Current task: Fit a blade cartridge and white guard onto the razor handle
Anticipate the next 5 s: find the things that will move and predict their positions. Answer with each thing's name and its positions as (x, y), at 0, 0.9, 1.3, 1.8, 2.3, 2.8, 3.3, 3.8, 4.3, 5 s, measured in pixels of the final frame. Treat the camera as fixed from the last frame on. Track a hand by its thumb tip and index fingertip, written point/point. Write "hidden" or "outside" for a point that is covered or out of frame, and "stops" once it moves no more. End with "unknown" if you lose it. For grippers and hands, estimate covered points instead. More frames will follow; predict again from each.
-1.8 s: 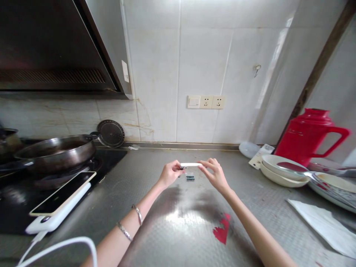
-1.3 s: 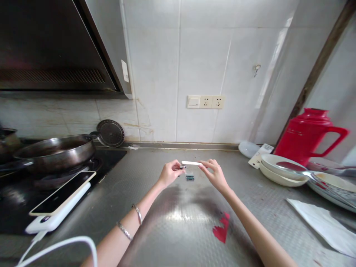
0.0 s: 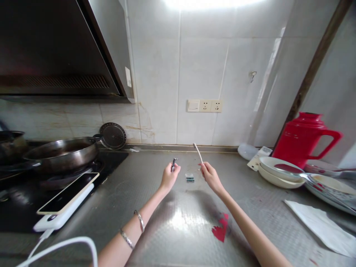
white toothbrush: (201, 158) (192, 178) (192, 180) (191, 180) (188, 183) (185, 188) (184, 190) (202, 160) (195, 168) (193, 169)
black and silver razor handle: (173, 166) (177, 170) (175, 170) (177, 170) (177, 172) (177, 172) (177, 171) (175, 167) (179, 169) (181, 174)
left hand: (179, 166)/(177, 168) (180, 170)/(180, 176) (179, 170)/(178, 176) (181, 171)/(180, 177) (182, 173)/(181, 178) (182, 172)/(181, 176) (182, 171)/(182, 175) (177, 167)/(179, 169) (181, 169)/(181, 174) (180, 168)/(185, 176)
right hand: (202, 164)/(198, 165) (191, 185)/(190, 176) (191, 187)/(190, 177) (190, 187)/(190, 177) (189, 189)/(189, 179) (186, 194)/(187, 183) (186, 198)/(184, 187) (205, 158)/(206, 171) (198, 166)/(199, 177) (197, 166)/(196, 177)

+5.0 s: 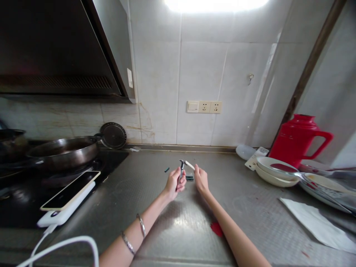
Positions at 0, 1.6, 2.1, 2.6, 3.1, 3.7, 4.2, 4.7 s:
white toothbrush: (193, 168) (184, 177) (179, 185) (180, 180) (186, 176) (185, 179) (197, 160) (194, 165)
black and silver razor handle: (181, 172) (178, 168) (178, 168) (178, 168) (177, 168) (177, 168) (174, 167) (177, 170)
right hand: (196, 165)/(196, 175) (186, 182)/(182, 185) (182, 184)/(178, 189) (182, 183)/(178, 187) (186, 181)/(182, 184) (185, 181)/(183, 185) (198, 164)/(195, 169) (196, 159)/(204, 173)

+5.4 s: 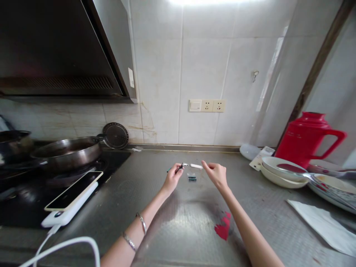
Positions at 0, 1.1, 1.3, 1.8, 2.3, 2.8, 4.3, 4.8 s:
white toothbrush: (201, 167) (196, 166) (190, 165) (192, 165) (200, 161) (188, 193) stops
black and silver razor handle: (179, 169) (178, 169) (181, 173) (181, 170) (174, 164) (176, 166) (177, 169) (176, 169)
teal and black blade cartridge: (192, 177) (192, 177) (192, 177) (192, 177) (192, 177) (192, 177) (191, 176) (190, 170)
left hand: (183, 170)/(184, 170) (184, 169)/(181, 175) (186, 171)/(183, 176) (186, 170)/(183, 174) (179, 164)/(177, 169) (181, 166)/(179, 170) stops
right hand: (202, 161)/(210, 174) (197, 165)/(201, 172) (195, 164)/(198, 172) (197, 164)/(199, 172) (200, 165)/(199, 171) (188, 184)/(189, 186) (193, 175)/(192, 178) (193, 171)/(191, 173)

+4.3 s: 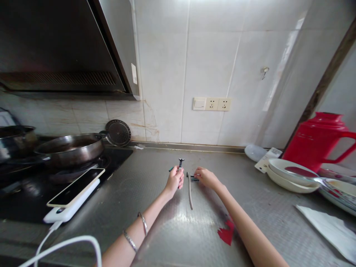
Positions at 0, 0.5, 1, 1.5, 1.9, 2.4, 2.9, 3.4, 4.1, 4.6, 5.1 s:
black and silver razor handle: (180, 168) (179, 168) (183, 171) (187, 174) (188, 174) (188, 174) (188, 175) (188, 176) (188, 176) (188, 175) (184, 172)
teal and black blade cartridge: (194, 177) (193, 170) (191, 164) (189, 163) (189, 163) (188, 163) (188, 163) (188, 164) (188, 165) (188, 163) (186, 159)
left hand: (184, 168)/(182, 172) (182, 167)/(183, 170) (187, 172)/(184, 170) (192, 176)/(187, 174) (192, 177)/(187, 174) (193, 177)/(187, 174) (193, 177)/(188, 174) (194, 177)/(189, 175) (194, 176)/(189, 175) (193, 174)/(188, 174) (186, 169)/(188, 169)
right hand: (196, 176)/(195, 178) (196, 171)/(193, 173) (195, 165)/(192, 163) (194, 164)/(191, 162) (193, 165)/(191, 163) (193, 165)/(190, 163) (193, 165)/(191, 163) (193, 165)/(191, 163) (193, 166)/(192, 165) (193, 165)/(193, 163) (197, 161)/(195, 163)

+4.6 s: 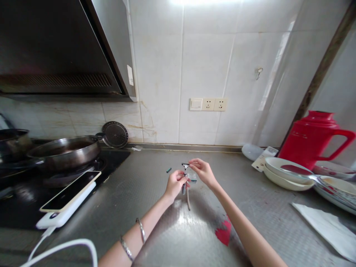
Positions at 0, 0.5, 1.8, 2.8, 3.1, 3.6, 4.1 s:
black and silver razor handle: (185, 176) (180, 173) (182, 183) stops
teal and black blade cartridge: (185, 164) (183, 160) (180, 171) stops
teal and black blade cartridge: (169, 170) (169, 170) (169, 170) (169, 170) (170, 169) (184, 170) (185, 172)
left hand: (190, 175)/(185, 175) (183, 170)/(185, 170) (171, 168)/(173, 166) (169, 172)/(168, 174) (168, 171)/(168, 173) (181, 173)/(182, 173) (183, 175)/(184, 175)
right hand: (190, 165)/(189, 163) (194, 162)/(192, 163) (184, 185)/(183, 186) (199, 170)/(197, 170) (200, 169)/(198, 170) (190, 173)/(188, 170) (191, 173)/(189, 173)

